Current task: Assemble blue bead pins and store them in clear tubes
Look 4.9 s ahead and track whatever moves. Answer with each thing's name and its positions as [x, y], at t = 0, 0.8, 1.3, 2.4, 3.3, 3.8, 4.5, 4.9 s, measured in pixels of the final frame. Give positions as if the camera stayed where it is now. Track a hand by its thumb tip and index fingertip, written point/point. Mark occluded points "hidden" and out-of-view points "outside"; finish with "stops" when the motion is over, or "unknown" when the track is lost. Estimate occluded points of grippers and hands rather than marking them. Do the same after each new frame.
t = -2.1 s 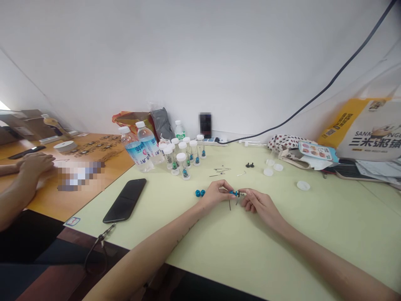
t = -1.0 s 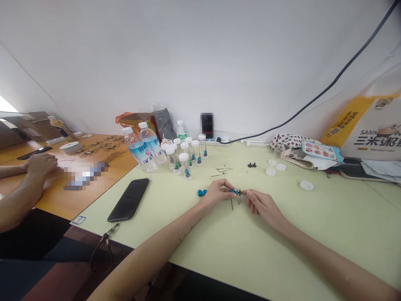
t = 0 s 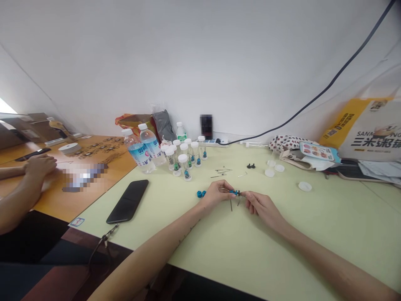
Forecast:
left hand: [238, 197]/[232, 192] [238, 198]/[232, 192] [238, 198]/[232, 192] [238, 197]/[233, 192] [241, 203]/[236, 196] [243, 203]/[238, 195] [243, 198]/[239, 200] [243, 201]/[238, 199]
right hand: [248, 193]/[241, 200] [248, 193]/[239, 195] [248, 193]/[239, 195] [249, 197]/[240, 194] [244, 198]/[245, 207] [245, 197]/[244, 204] [245, 198]/[246, 207] [245, 198]/[246, 207]

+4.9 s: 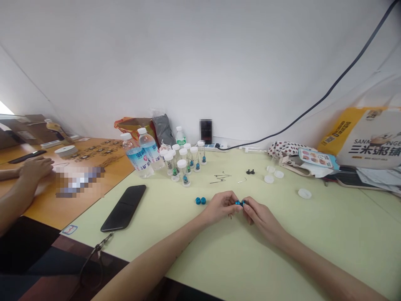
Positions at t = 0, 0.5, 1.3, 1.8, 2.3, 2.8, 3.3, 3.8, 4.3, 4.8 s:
blue bead with black base: [239, 203] [241, 203] [235, 197] [229, 191] [231, 196] [231, 199] stops
bent metal wire pin: [221, 175] [221, 175] [221, 175] [221, 175] [221, 175] [223, 174] [224, 173] [225, 172] [242, 204] [255, 198]
left hand: [243, 209]/[238, 207] [242, 208]/[239, 202] [238, 199]/[236, 196] [234, 193]/[228, 192] [233, 198]/[233, 196] [226, 186]/[228, 183] [222, 176]/[223, 178] [222, 171]/[223, 174] [241, 199]/[244, 202] [234, 204]/[235, 199]
right hand: [245, 205]/[247, 215] [243, 207]/[244, 210] [251, 198]/[244, 199] [251, 199]/[246, 198] [249, 203]/[242, 202] [248, 202]/[243, 201] [250, 202]/[243, 200] [251, 199]/[245, 198] [249, 206]/[245, 210] [257, 196]/[255, 196]

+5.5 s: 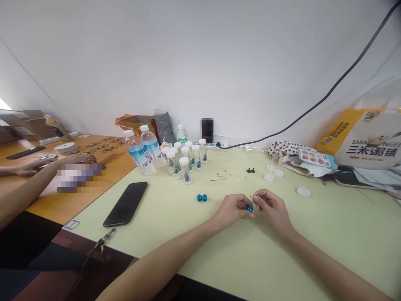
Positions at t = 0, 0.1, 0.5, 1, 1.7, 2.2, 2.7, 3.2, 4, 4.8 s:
bent metal wire pin: [257, 193] [257, 194] [252, 199] stops
straight metal rod: [232, 210] [232, 210] [232, 210] [232, 210] [232, 210] [231, 210] [257, 191] [265, 195] [258, 189] [258, 191]
left hand: [256, 219]/[253, 211] [256, 219]/[253, 211] [254, 221]/[251, 213] [253, 219]/[251, 213] [231, 190]/[231, 191] [234, 198]/[235, 202] [255, 181]/[256, 180] [249, 192]/[251, 193] [252, 184]/[249, 186] [257, 194]/[253, 187]
right hand: [255, 197]/[255, 201] [255, 198]/[255, 202] [253, 200]/[253, 206] [251, 201]/[251, 207] [247, 204]/[246, 206] [272, 190]/[262, 186] [262, 186]/[254, 186] [265, 186]/[262, 188] [263, 188]/[258, 188] [261, 188]/[259, 193]

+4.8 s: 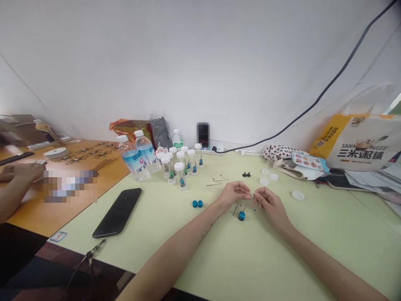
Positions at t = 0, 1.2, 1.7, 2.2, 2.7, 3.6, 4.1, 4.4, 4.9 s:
left hand: [252, 199]/[249, 191] [251, 195]/[249, 196] [252, 195]/[250, 195] [253, 194]/[250, 196] [252, 193]/[250, 198] [251, 190]/[250, 198] [251, 189]/[249, 196] [252, 192]/[251, 197] [254, 195]/[250, 197]

